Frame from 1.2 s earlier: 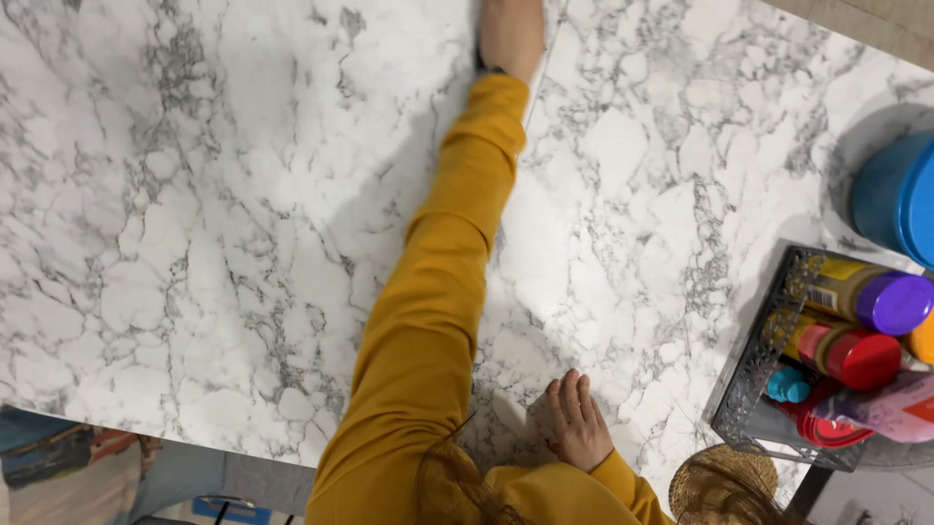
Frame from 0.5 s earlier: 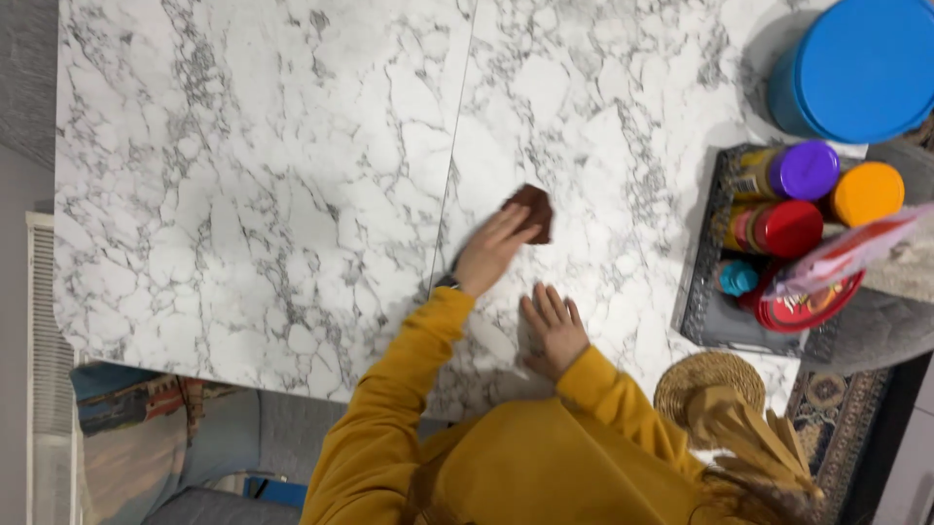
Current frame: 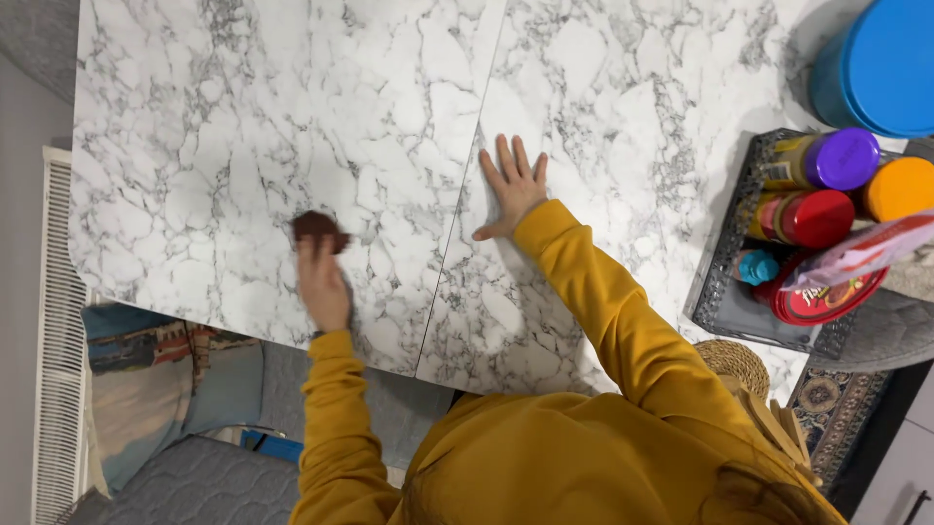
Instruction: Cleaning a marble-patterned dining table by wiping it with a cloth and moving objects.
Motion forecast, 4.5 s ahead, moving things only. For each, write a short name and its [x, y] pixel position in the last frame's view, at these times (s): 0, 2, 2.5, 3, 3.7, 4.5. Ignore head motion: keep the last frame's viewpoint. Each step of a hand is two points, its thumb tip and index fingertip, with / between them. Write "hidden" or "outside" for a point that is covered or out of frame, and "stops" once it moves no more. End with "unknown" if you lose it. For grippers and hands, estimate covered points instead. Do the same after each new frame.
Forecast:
brown and dark gray cleaning cloth: [320, 233] hidden outside [536, 92] [620, 301] [596, 349]
right hand: [476, 236]/[480, 150] [470, 241]/[482, 154] [475, 242]/[482, 154] [512, 217]/[527, 173] [557, 371]/[569, 336] [575, 428]/[586, 390]

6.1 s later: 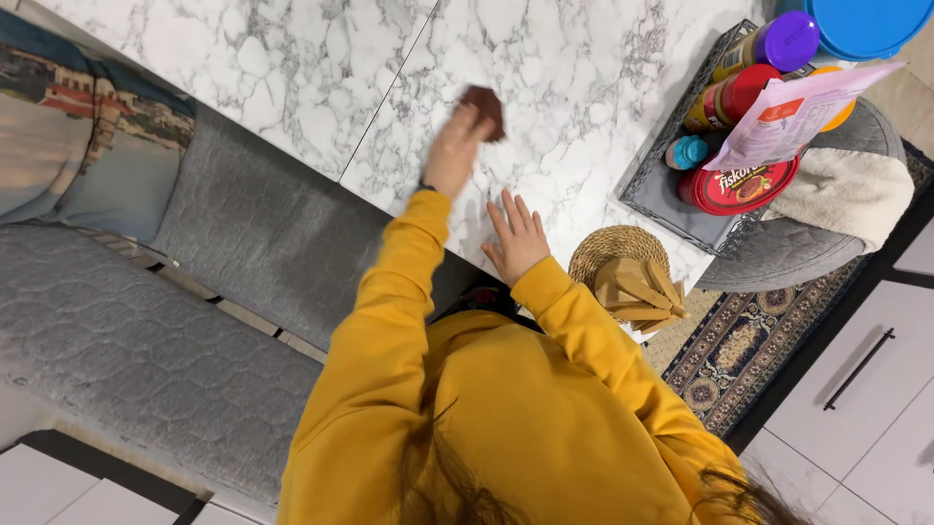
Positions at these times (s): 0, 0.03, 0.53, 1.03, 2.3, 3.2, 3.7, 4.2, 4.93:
brown and dark gray cleaning cloth: [482, 114] [470, 103] [511, 116] [536, 194] [508, 14] [331, 4] outside outside [708, 8]
left hand: [478, 138]/[489, 118] [466, 127]/[475, 108] [509, 142]/[521, 123] [528, 221]/[541, 196] [466, 105]/[441, 73] [446, 118]/[421, 91] [451, 118]/[421, 85] [455, 121]/[427, 86] [464, 119]/[439, 83]
right hand: [483, 245]/[488, 201] [483, 247]/[489, 204] [504, 256]/[518, 216] [505, 240]/[534, 200] [495, 56]/[500, 15] [359, 36]/[335, 10] outside [422, 34]/[410, 4] [676, 16]/[707, 5]

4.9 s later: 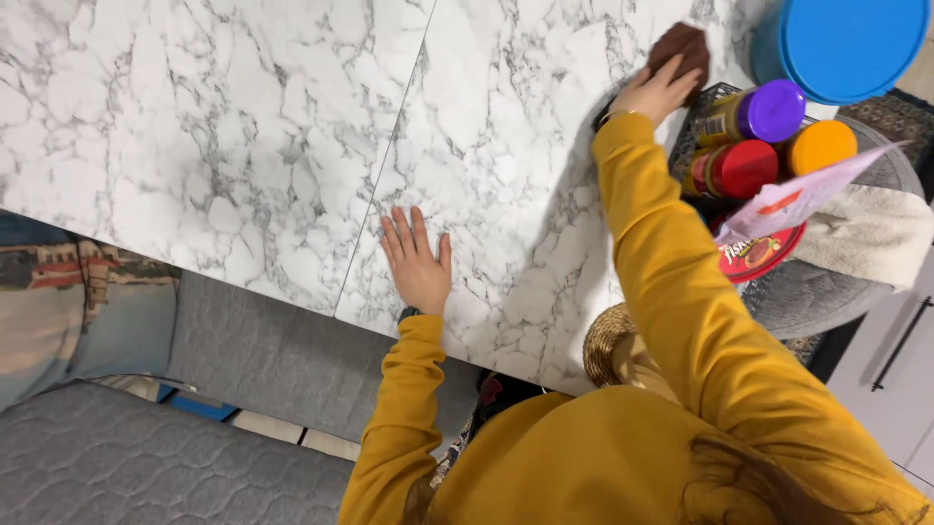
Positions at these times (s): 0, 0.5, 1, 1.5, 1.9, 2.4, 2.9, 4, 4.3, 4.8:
brown and dark gray cleaning cloth: [679, 58] outside [543, 36] [343, 97] outside outside [189, 86] [368, 229] [396, 244] [408, 219]
left hand: [447, 235]/[415, 209] [447, 234]/[414, 206] [444, 225]/[412, 198] [441, 229]/[408, 202] [343, 232]/[292, 205] [342, 229]/[286, 202] [344, 228]/[291, 201] [364, 249]/[349, 225] [399, 268]/[373, 256] [446, 209]/[369, 214]
right hand: [646, 69]/[677, 54] outside outside [368, 131]/[339, 102] [438, 33]/outside outside [227, 106]/[189, 88] [405, 249]/[386, 212] [415, 248]/[419, 215] [465, 243]/[451, 230]

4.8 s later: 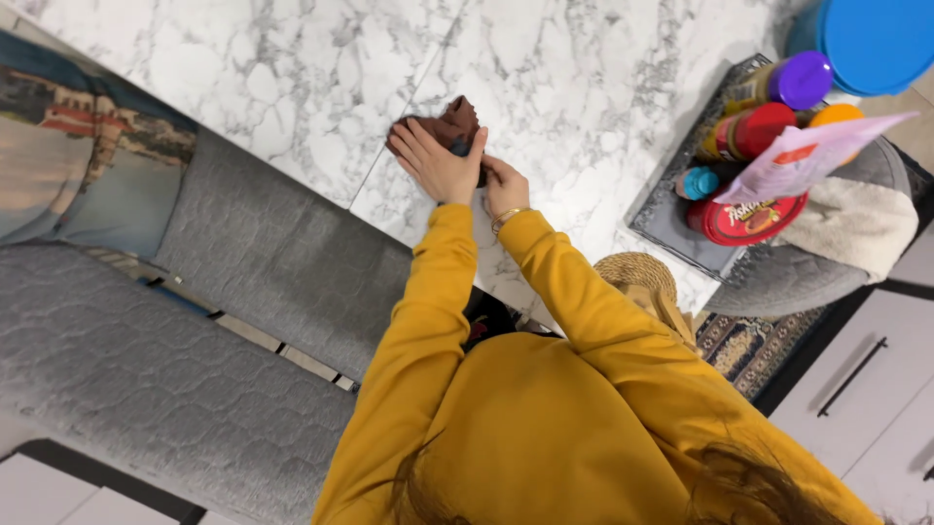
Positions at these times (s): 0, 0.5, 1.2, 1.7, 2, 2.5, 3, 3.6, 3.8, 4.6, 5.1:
brown and dark gray cleaning cloth: [445, 134] [506, 145] [567, 328] [543, 297] [519, 177] [569, 219] [600, 408] [862, 493] [926, 510] outside outside
left hand: [484, 131]/[411, 119] [526, 172]/[519, 130] [515, 357]/[542, 315] [552, 314]/[536, 280] [517, 189]/[519, 169] [566, 227]/[581, 209] [600, 424]/[602, 394] [913, 517]/[888, 483] outside outside outside
right hand: [492, 172]/[482, 157] [542, 151]/[552, 130] [516, 391]/[511, 371] [614, 432]/[599, 421] [637, 429]/[626, 413] [624, 413]/[612, 398] [682, 440]/[664, 419] [883, 503]/[872, 470] outside/[927, 486] outside outside

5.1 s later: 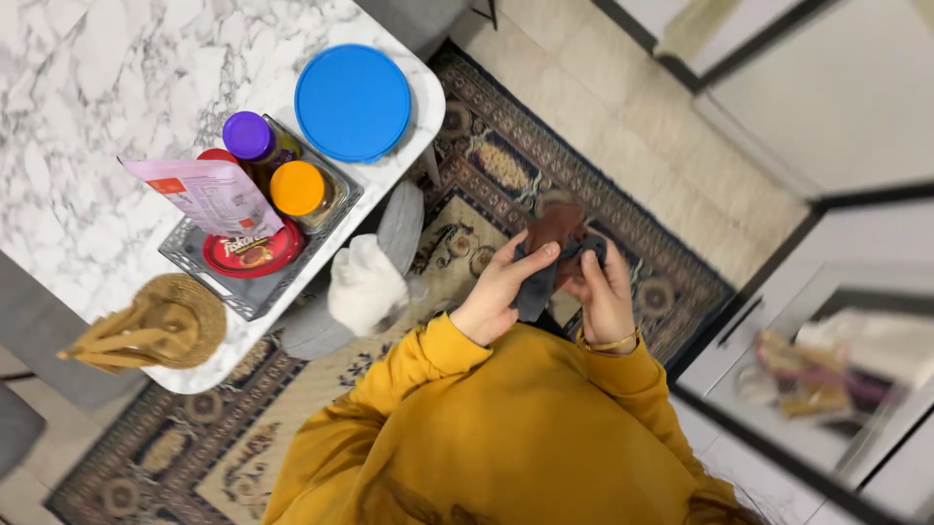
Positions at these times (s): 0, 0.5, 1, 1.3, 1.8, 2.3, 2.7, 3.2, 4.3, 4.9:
brown and dark gray cleaning cloth: [553, 249] [564, 150] outside outside outside outside [311, 23] [280, 47] [146, 2] [210, 1]
left hand: [557, 245]/[561, 229] [565, 128]/[561, 114] outside outside outside outside outside/[292, 12] [281, 27]/[257, 42] outside outside
right hand: [591, 254]/[584, 232] [594, 150]/[581, 134] outside outside outside outside outside outside outside outside

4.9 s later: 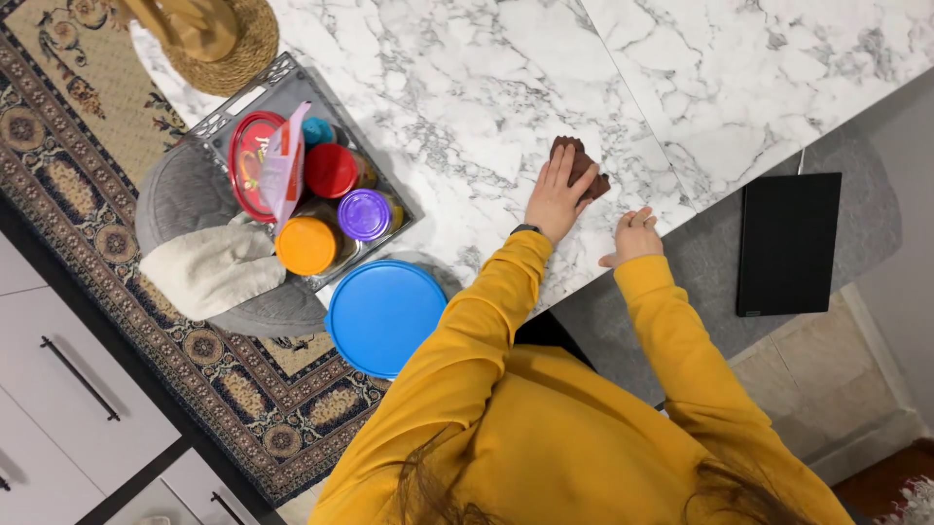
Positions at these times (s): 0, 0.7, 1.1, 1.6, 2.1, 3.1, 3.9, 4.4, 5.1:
brown and dark gray cleaning cloth: [579, 169] [568, 183] [569, 100] outside outside outside outside outside hidden
left hand: [590, 197]/[596, 162] [578, 212]/[587, 175] [587, 127]/[584, 83] outside [768, 18]/outside outside [744, 26]/outside outside outside
right hand: [602, 263]/[633, 214] [606, 261]/[636, 213] [640, 238]/[655, 197] [800, 111]/[859, 65] [790, 120]/[843, 76] [790, 117]/[850, 66] [823, 18]/outside [812, 21]/outside outside

